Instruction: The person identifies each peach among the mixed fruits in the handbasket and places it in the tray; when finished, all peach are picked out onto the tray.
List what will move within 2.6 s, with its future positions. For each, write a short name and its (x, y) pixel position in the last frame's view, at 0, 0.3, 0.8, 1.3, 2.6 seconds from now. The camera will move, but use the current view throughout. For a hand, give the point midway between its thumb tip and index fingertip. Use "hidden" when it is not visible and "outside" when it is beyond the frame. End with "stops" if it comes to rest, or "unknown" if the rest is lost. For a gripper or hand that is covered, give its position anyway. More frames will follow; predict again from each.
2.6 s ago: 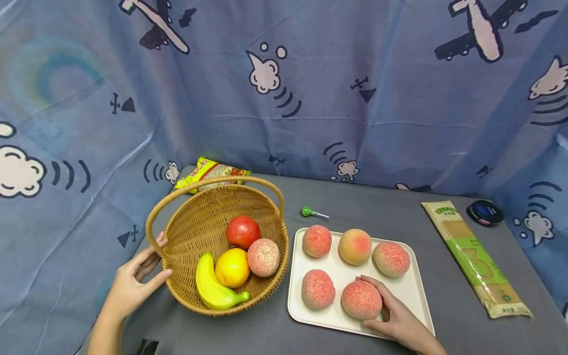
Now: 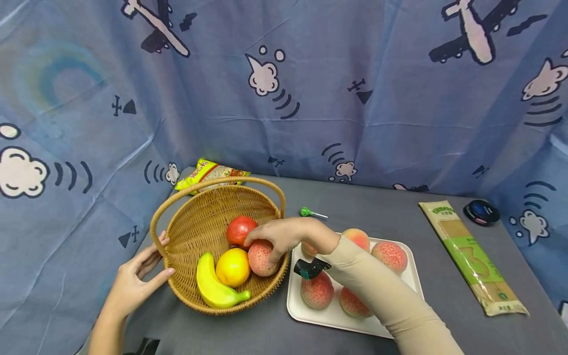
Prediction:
speckled pink peach: (263, 257) (264, 258) (263, 260) (261, 247) (407, 299)
right hand: (267, 255) (270, 256) (271, 259) (268, 246) (414, 293)

